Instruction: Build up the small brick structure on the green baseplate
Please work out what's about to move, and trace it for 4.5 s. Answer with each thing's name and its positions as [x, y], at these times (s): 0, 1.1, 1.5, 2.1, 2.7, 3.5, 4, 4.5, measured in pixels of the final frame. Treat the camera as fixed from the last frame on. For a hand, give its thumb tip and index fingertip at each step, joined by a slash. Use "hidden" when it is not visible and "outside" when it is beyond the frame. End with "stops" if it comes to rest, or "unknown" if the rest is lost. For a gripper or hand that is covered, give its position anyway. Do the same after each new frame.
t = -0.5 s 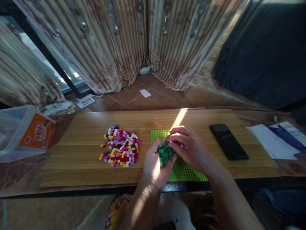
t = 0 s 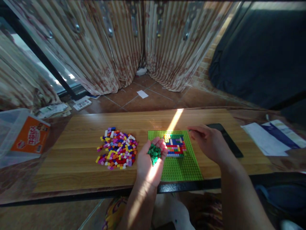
handful of green bricks: [154, 153] [153, 153] [154, 152] [158, 154] [163, 157] [157, 154] stops
small green brick: [189, 130] [181, 136] [180, 136] hidden hidden hidden hidden hidden
small green brick: hidden hidden hidden hidden [160, 148] [184, 135] [182, 136] [180, 136]
left hand: [151, 141]/[157, 140] [150, 141]/[157, 140] [150, 141]/[157, 139] [154, 140]/[162, 140] [158, 140]/[165, 141] [153, 140]/[161, 140] stops
right hand: [192, 132]/[186, 129] [181, 139]/[181, 136] [181, 139]/[181, 133] [183, 133]/[183, 128] [164, 149]/[158, 149] [184, 137]/[183, 136] [183, 137]/[183, 137] [182, 138]/[179, 134]

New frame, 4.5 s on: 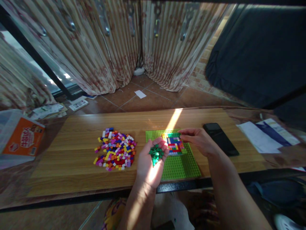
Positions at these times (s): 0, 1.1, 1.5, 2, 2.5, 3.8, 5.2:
handful of green bricks: [156, 154] [161, 160] [154, 154] [153, 154] [153, 153] [153, 153] [159, 155]
small green brick: hidden [156, 151] [173, 131] [169, 136] [167, 137] [169, 137] hidden
right hand: [180, 137]/[178, 133] [156, 148]/[152, 150] [174, 135]/[173, 133] [173, 138]/[168, 138] [172, 138]/[165, 140] [172, 136]/[171, 137] [163, 145]/[154, 145]

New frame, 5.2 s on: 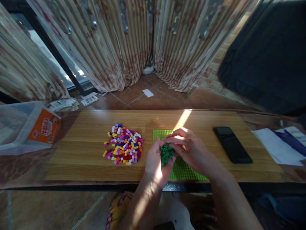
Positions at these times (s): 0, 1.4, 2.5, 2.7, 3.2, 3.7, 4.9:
handful of green bricks: [166, 153] [159, 152] [158, 152] [159, 152] [159, 152] [160, 152] [159, 150]
small green brick: [167, 145] [184, 135] [178, 139] [178, 139] [178, 139] [178, 139] hidden
left hand: [160, 138]/[168, 138] [155, 140]/[161, 138] [154, 140]/[160, 138] [155, 140]/[161, 139] [155, 140]/[161, 139] [155, 139]/[163, 137] [151, 137]/[160, 135]
right hand: [172, 144]/[162, 143] [186, 138]/[182, 138] [180, 139]/[177, 139] [181, 138]/[177, 139] [182, 139]/[178, 139] [182, 138]/[179, 139] [187, 137]/[183, 134]

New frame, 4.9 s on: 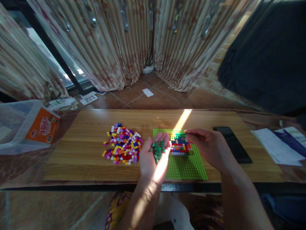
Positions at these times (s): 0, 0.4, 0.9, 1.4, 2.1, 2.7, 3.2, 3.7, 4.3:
small green brick: [185, 134] [179, 136] [177, 138] [180, 135] [181, 134] [181, 134] hidden hidden hidden
small green brick: hidden hidden hidden hidden hidden hidden [167, 144] [175, 138] [180, 138]
left hand: [151, 137]/[160, 134] [153, 138]/[161, 136] [153, 138]/[161, 136] [153, 137]/[162, 136] [154, 138]/[162, 137] [154, 138]/[164, 136] [154, 136]/[166, 133] [155, 138]/[163, 135] [154, 139]/[159, 138]
right hand: [187, 137]/[183, 134] [184, 138]/[178, 138] [183, 138]/[177, 137] [184, 137]/[180, 134] [184, 136]/[182, 134] [184, 133]/[183, 134] [172, 146]/[163, 143] [179, 139]/[174, 138] [183, 138]/[180, 139]

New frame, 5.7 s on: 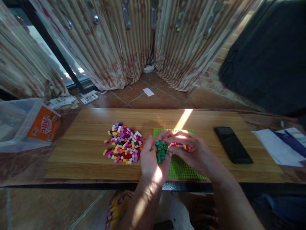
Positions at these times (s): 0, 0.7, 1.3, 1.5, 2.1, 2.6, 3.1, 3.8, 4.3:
small green brick: [166, 145] [176, 137] [188, 135] [184, 138] [182, 137] [186, 135] [185, 136] hidden hidden
left hand: [152, 136]/[165, 132] [155, 137]/[166, 135] [155, 138]/[164, 137] [155, 138]/[163, 137] [155, 138]/[163, 137] [155, 138]/[163, 137] [156, 138]/[163, 138] [155, 136]/[167, 132] [158, 136]/[172, 133]
right hand: [171, 148]/[165, 145] [180, 137]/[178, 138] [190, 138]/[187, 136] [188, 140]/[185, 137] [185, 138]/[181, 136] [188, 137]/[186, 135] [187, 136]/[186, 131] [173, 147]/[168, 145] [174, 146]/[171, 146]

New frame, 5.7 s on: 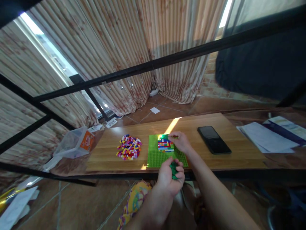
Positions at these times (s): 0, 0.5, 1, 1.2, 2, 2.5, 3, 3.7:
handful of green bricks: [174, 170] [155, 139] [158, 144] [159, 142] [160, 140] [153, 141] stops
small green brick: hidden hidden hidden hidden [163, 139] [173, 138] [170, 138] [169, 136]
left hand: [173, 158]/[176, 161] [154, 132]/[154, 132] [157, 137]/[157, 137] [156, 135]/[158, 133] [157, 133]/[160, 128] [149, 134]/[153, 131] [149, 134]/[152, 132] [152, 134]/[155, 132]
right hand: [169, 138]/[169, 138] [168, 138]/[169, 137] [167, 138]/[170, 137] [169, 136]/[170, 134] [164, 141]/[163, 141] [174, 137]/[173, 139] [171, 137]/[171, 139] [168, 137]/[169, 136]

